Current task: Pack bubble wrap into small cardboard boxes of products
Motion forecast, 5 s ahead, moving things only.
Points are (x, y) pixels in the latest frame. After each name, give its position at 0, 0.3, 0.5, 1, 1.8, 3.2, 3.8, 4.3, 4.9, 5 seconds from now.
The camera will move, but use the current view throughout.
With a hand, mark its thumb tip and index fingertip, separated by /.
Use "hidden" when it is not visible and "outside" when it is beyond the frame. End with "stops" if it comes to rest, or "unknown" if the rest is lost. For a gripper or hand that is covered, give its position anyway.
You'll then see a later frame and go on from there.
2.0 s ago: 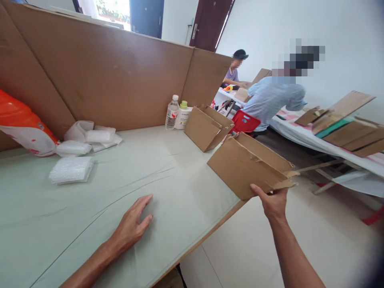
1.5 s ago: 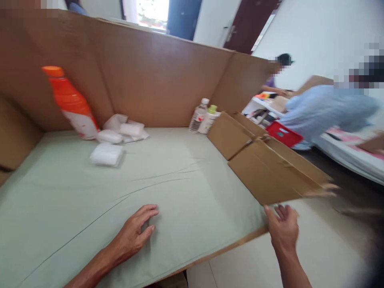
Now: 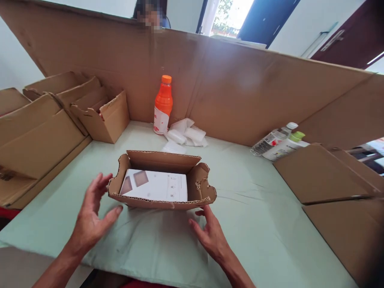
cardboard box with white carton: (161, 184) (111, 179) (104, 181) (122, 174) (145, 169) (169, 153) stops
bubble wrap sheets: (174, 148) (174, 148) (174, 148) (210, 158) (218, 156) (225, 174) (292, 181) (227, 195) (217, 201) (216, 199)
right hand: (191, 220)/(191, 203) (166, 213)/(162, 187) (173, 179)/(168, 164) (235, 152)/(233, 152) (230, 147)/(228, 146) (240, 182)/(235, 181) (315, 187)/(309, 184) (235, 223)/(227, 222) (226, 243)/(219, 242) (223, 242)/(216, 241)

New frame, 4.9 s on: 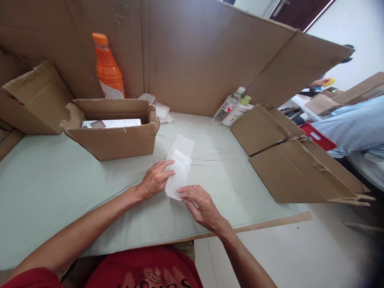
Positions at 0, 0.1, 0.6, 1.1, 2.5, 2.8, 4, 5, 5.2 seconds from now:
cardboard box with white carton: (114, 130) (114, 130) (114, 130) (114, 130) (114, 130) (114, 130) (119, 128) (113, 127) (149, 133)
bubble wrap sheets: (179, 166) (177, 166) (179, 159) (179, 155) (170, 178) (160, 188) (156, 124) (172, 131) (175, 132)
left hand: (165, 175)/(173, 176) (162, 174)/(171, 175) (162, 169)/(167, 167) (164, 165)/(168, 156) (160, 184)/(161, 171) (155, 192)/(148, 174) (106, 161)/(84, 143) (104, 157)/(88, 143) (127, 159)/(118, 145)
right hand: (185, 198)/(178, 199) (182, 197)/(176, 198) (187, 166)/(183, 165) (178, 178)/(175, 172) (175, 194)/(171, 186) (171, 193)/(167, 188) (152, 118)/(149, 121) (149, 143)/(150, 137) (172, 152)/(174, 149)

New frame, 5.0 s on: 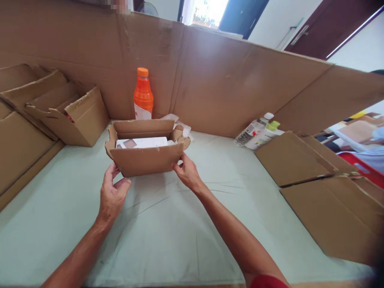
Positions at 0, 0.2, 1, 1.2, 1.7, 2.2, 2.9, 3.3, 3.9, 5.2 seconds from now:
cardboard box with white carton: (147, 150) (179, 159) (224, 187) (266, 184) (288, 167) (290, 165) (280, 161) stops
cardboard box with red snack packs: (73, 116) (73, 116) (73, 116) (73, 116) (73, 116) (73, 116) (73, 116) (91, 121) (131, 166) (155, 165)
left hand: (132, 177)/(120, 161) (154, 183)/(146, 166) (198, 196)/(186, 176) (233, 187)/(220, 163) (261, 174)/(257, 158) (259, 180)/(265, 170) (123, 142)/(127, 130) (82, 129)/(91, 122) (111, 184)/(105, 175) (138, 187)/(131, 180)
right hand: (175, 166)/(175, 160) (198, 178)/(199, 175) unknown

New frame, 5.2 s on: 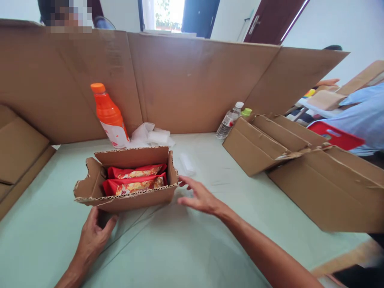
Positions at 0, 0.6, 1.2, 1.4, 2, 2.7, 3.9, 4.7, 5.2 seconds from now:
cardboard box with red snack packs: (131, 182) (133, 160) (132, 163) (132, 163) (132, 163) (132, 163) (132, 163) (134, 158) (135, 159)
short bubble wrap strip: (186, 164) (184, 163) (176, 210) (173, 231) (168, 225) (163, 235) (159, 254) (139, 148) (149, 163)
left hand: (116, 213)/(109, 206) (120, 191)/(111, 185) (161, 238)/(168, 218) (159, 257)/(170, 257) (154, 241)/(156, 219) (153, 250)/(158, 229) (151, 256)/(143, 224) (105, 181)/(107, 161) (108, 184)/(113, 166)
right hand: (179, 196)/(176, 177) (180, 174)/(179, 166) (185, 235)/(175, 232) (176, 229)/(169, 229) (191, 256)/(181, 245) (181, 261)/(173, 251) (168, 269)/(163, 237) (145, 144)/(148, 146) (156, 155)/(160, 159)

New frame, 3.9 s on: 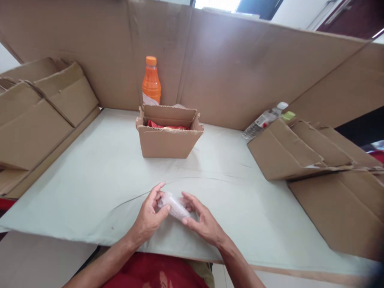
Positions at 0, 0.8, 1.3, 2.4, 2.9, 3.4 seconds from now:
cardboard box with red snack packs: (169, 134) (172, 132) (171, 134) (210, 182) (194, 178) (320, 243)
short bubble wrap strip: (175, 206) (172, 125) (179, 139) (212, 195) (212, 195) hidden
left hand: (170, 205)/(164, 184) (148, 140)/(157, 122) (149, 143)/(159, 127) (171, 177)/(171, 166) (186, 184)/(176, 174) (289, 239)/(288, 205)
right hand: (181, 217)/(179, 198) (180, 122)/(181, 124) (188, 133)/(191, 136) (227, 207)/(230, 207) (231, 225)/(256, 191) (339, 285)/outside

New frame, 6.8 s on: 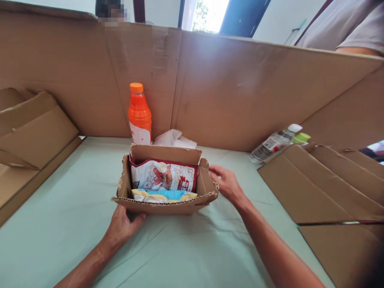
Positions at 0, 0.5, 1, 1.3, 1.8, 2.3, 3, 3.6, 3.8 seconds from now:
cardboard box with white and blue pouches: (157, 194) (167, 185) (158, 181) (160, 180) (161, 169) stops
long bubble wrap strip: (185, 144) (169, 134) (235, 175) (239, 200) (243, 202) (212, 182) (231, 247) outside outside
right hand: (206, 173)/(198, 171) (181, 132)/(176, 130) (248, 185)/(246, 185) (240, 234)/(231, 221) (194, 197)/(192, 176) (220, 202)/(216, 202) (231, 245)/(218, 223) outside outside

